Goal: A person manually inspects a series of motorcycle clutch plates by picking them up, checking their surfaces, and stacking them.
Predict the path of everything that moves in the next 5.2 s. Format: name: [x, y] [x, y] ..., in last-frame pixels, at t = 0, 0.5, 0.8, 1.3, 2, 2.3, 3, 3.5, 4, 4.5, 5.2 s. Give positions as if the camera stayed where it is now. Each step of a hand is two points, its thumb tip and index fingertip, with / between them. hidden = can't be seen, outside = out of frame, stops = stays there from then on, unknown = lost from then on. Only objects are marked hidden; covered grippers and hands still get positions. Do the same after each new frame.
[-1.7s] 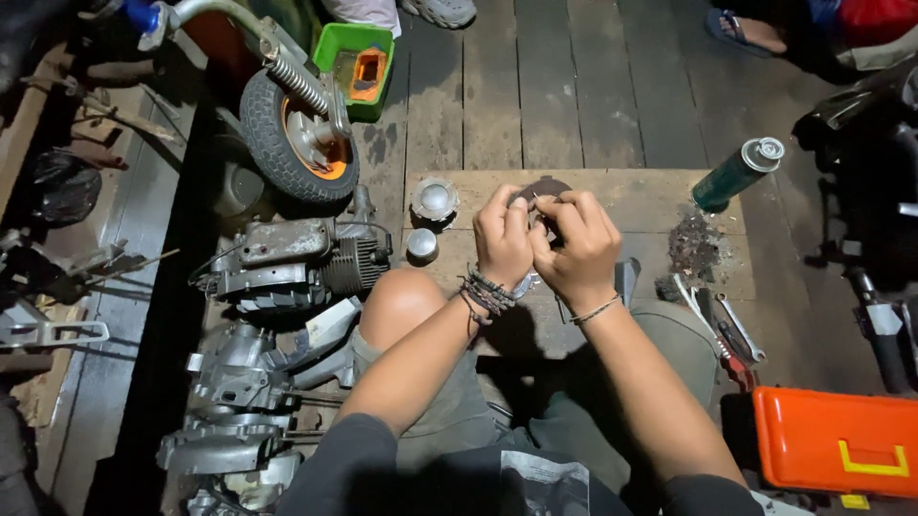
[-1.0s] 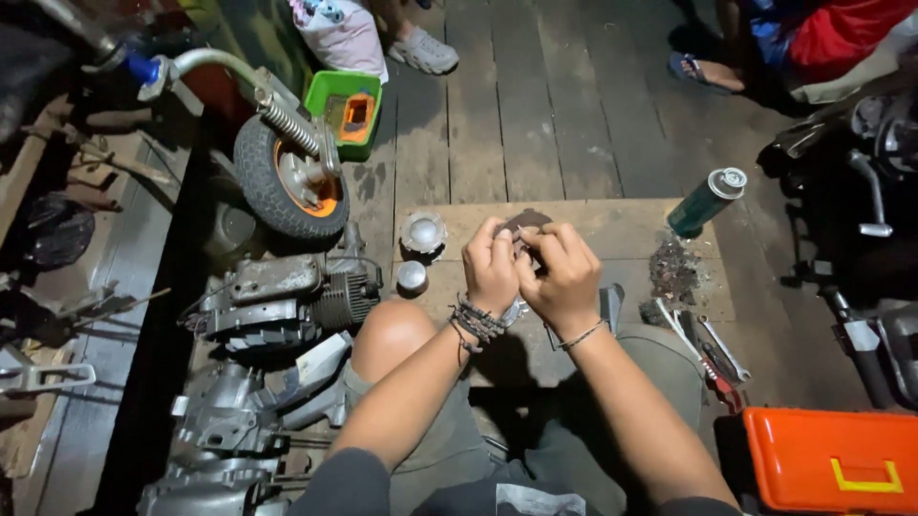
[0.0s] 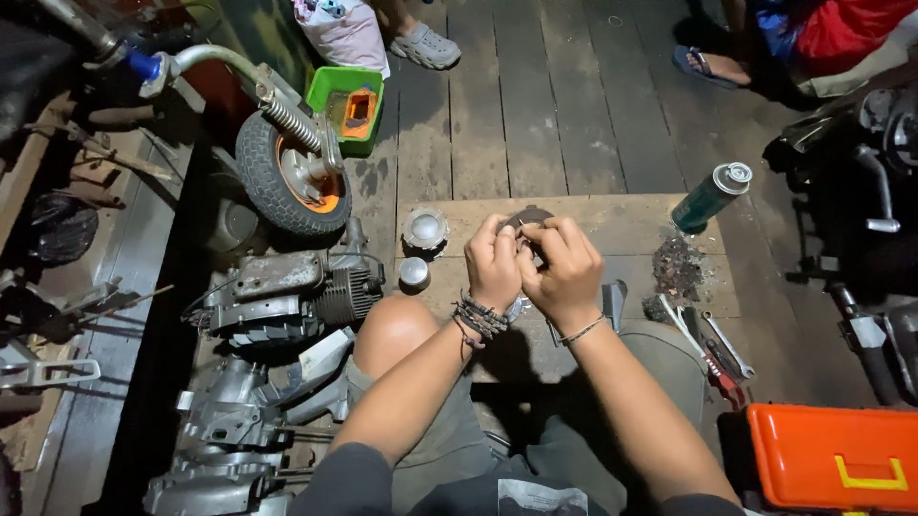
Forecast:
small thin metal scraper: [522, 226] [523, 223] [521, 224] [521, 225] [520, 224] [520, 226] [519, 226] [521, 221] [519, 222] [586, 205] [567, 216]
left hand: [508, 230]/[522, 238] [512, 234]/[526, 241] [509, 235]/[523, 238] [505, 227]/[519, 237] [504, 228]/[519, 232] [503, 228]/[518, 235] [504, 227]/[519, 233] [509, 232]/[523, 236] [502, 228]/[519, 230] [490, 213]/[505, 215] [526, 226]/[532, 237]
right hand: [531, 244]/[527, 233] [531, 239]/[525, 229] [528, 240]/[524, 229] [531, 240]/[525, 231] [530, 241]/[524, 231] [529, 242]/[523, 233] [529, 242]/[524, 233] [530, 237]/[524, 227] [529, 240]/[523, 229] [593, 215]/[587, 208] [565, 217]/[563, 226]

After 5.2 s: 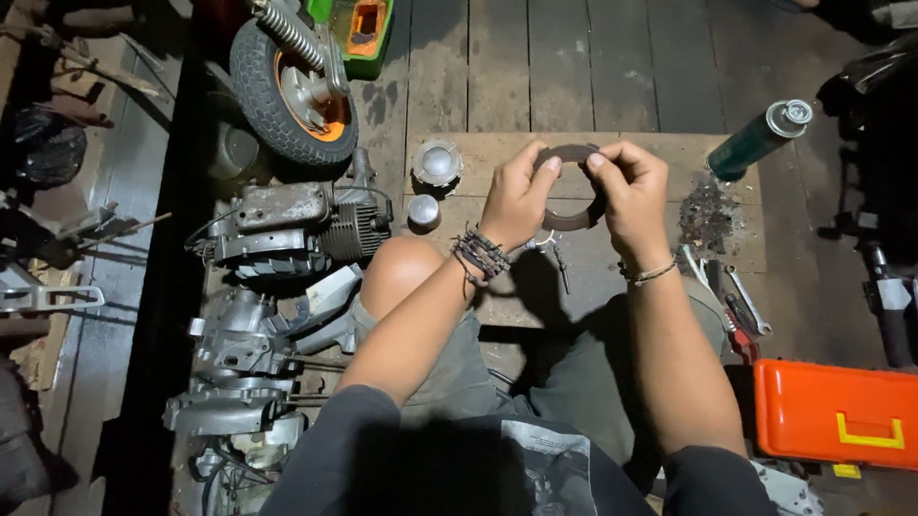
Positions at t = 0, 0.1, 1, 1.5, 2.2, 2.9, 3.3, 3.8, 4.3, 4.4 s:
dark brown clutch plate ring: [568, 186] [562, 183] [558, 166] stops
small thin metal scraper: [600, 153] [596, 154] [557, 157] stops
right hand: [596, 153]/[593, 164] [596, 151]/[596, 157] [562, 170]/[558, 166] stops

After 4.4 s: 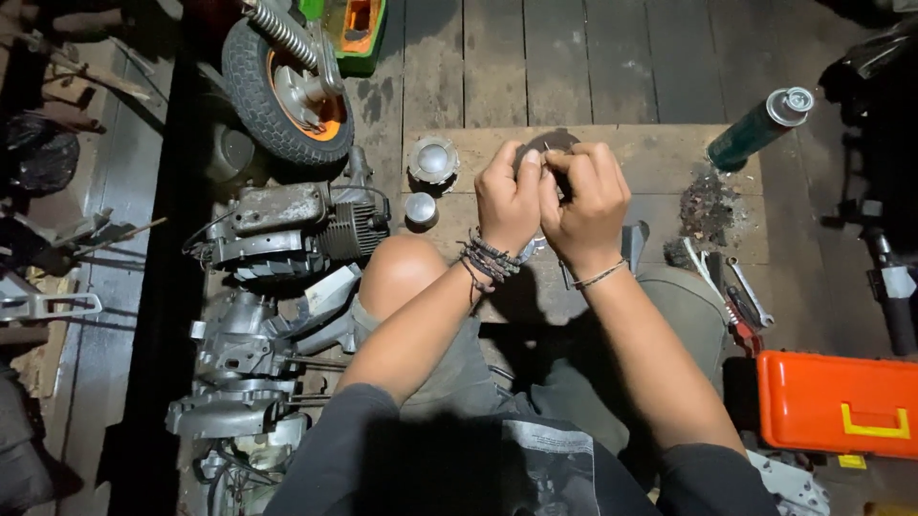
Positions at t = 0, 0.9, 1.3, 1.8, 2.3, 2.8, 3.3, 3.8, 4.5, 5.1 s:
dark brown clutch plate ring: [552, 161] [552, 161] [556, 165] [556, 162] [553, 165] [552, 170] [546, 162] [549, 162] [536, 160] [535, 149]
small thin metal scraper: [546, 149] [548, 147] [552, 145] [553, 148] [549, 149] [548, 150] [541, 151] [545, 153] [602, 134] [619, 136]
left hand: [531, 153]/[539, 168] [535, 150]/[540, 168] [537, 154]/[543, 170] [538, 154]/[543, 172] [536, 155]/[541, 171] [534, 159]/[541, 175] [525, 153]/[531, 169] [528, 150]/[536, 167] [501, 137]/[512, 154] [507, 133]/[518, 151]
right hand: [551, 164]/[550, 161] [550, 160]/[549, 157] [553, 160]/[552, 156] [556, 161]/[554, 154] [553, 162]/[550, 158] [551, 163]/[550, 159] [545, 165]/[544, 161] [552, 165]/[547, 160] [609, 149]/[609, 143] [632, 143]/[632, 137]

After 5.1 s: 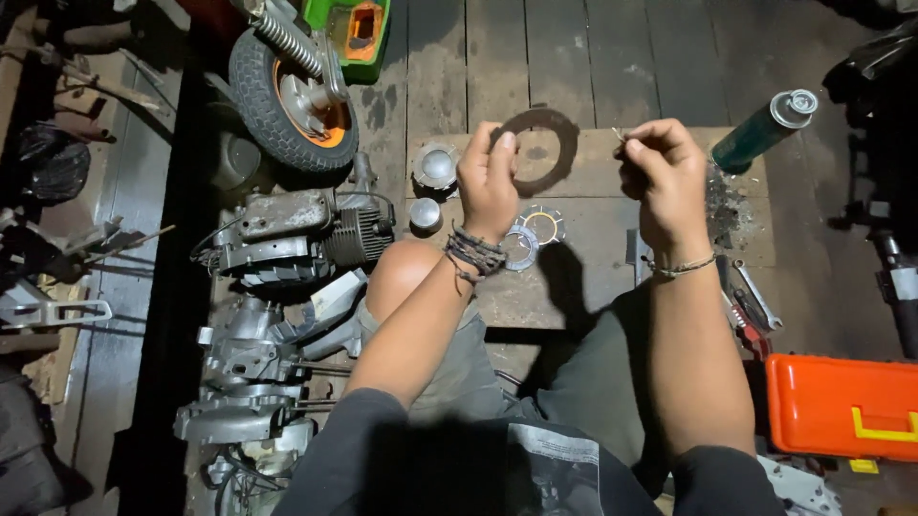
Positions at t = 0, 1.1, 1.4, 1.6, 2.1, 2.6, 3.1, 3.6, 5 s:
dark brown clutch plate ring: [535, 151] [562, 185] [559, 175] [558, 175] [561, 166] stops
small thin metal scraper: [620, 136] [619, 139] [588, 146] [572, 150] [563, 152] [563, 153] [564, 150] [565, 152] [572, 137]
left hand: [507, 135]/[518, 153] [551, 152]/[564, 159] [538, 148]/[553, 149] [539, 150]/[553, 154] [540, 153]/[550, 148] [540, 153]/[549, 152] [539, 152]/[546, 150] [539, 154]/[550, 155] [545, 151]/[556, 153]
right hand: [632, 142]/[633, 137] [624, 144]/[612, 146] [593, 159]/[597, 143] [576, 166]/[577, 157] [572, 167]/[568, 160] [574, 166]/[567, 157] [573, 165]/[566, 155] [575, 167]/[566, 158] [580, 154]/[573, 142]

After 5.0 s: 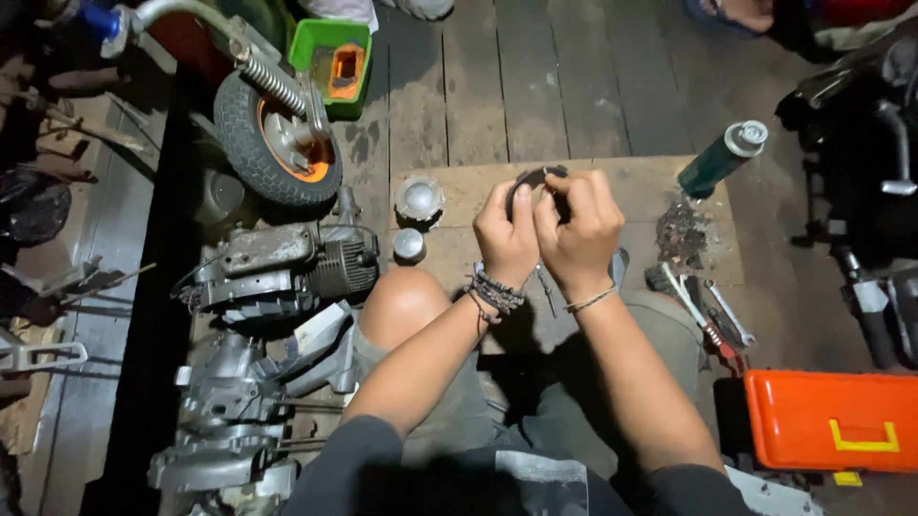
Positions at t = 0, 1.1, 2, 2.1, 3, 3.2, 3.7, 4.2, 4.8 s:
dark brown clutch plate ring: [541, 198] [536, 190] [553, 224] [556, 235] [551, 206] [554, 203] [550, 201] [557, 202] [574, 202]
small thin metal scraper: [545, 173] [541, 181] hidden hidden [550, 191] [549, 188] [545, 188] [550, 187] [569, 187]
left hand: [521, 187]/[532, 188] [510, 175]/[523, 182] [517, 187]/[526, 184] [543, 211]/[543, 206] [538, 194]/[546, 208] [538, 194]/[544, 208] [536, 188]/[542, 203] [541, 193]/[546, 211] [559, 193]/[564, 206]
right hand: [554, 189]/[546, 179] [547, 194]/[542, 187] [582, 196]/[582, 195] [580, 203]/[579, 202] [557, 207]/[551, 198] [555, 204]/[550, 196] [553, 203]/[548, 194] [556, 203]/[550, 193] [575, 204]/[569, 196]

